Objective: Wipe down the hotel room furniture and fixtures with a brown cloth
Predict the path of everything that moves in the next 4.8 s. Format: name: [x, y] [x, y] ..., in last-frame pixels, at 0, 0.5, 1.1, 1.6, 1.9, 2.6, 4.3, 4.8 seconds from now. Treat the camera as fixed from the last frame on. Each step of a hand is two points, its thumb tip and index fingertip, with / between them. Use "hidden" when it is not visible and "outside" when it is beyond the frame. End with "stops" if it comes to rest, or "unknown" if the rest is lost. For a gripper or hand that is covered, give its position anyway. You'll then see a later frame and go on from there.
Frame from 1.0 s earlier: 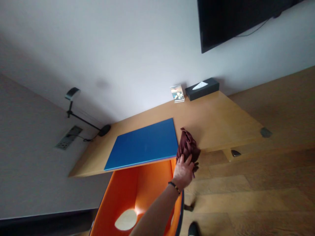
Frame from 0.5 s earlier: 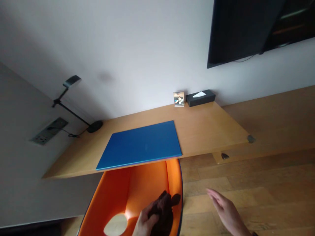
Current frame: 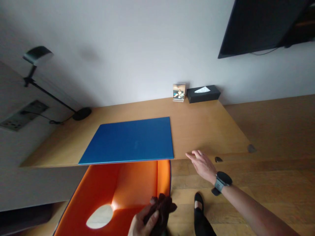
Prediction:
brown cloth: [161, 210] [184, 169] [186, 165] [186, 156] [186, 153] [186, 163] [191, 175] [190, 173]
left hand: [160, 211]/[164, 204] [183, 168]/[183, 167] [188, 169]/[184, 155] [189, 164]/[185, 153] [188, 162]/[185, 152] [187, 162]/[184, 152] [188, 177]/[189, 173] [187, 175]/[188, 172]
right hand: [195, 159]/[186, 153] [191, 163]/[188, 168] [187, 151]/[189, 154] [188, 150]/[190, 152] [187, 150]/[190, 152] [187, 151]/[190, 154] [196, 153]/[187, 153] [197, 152]/[186, 153]

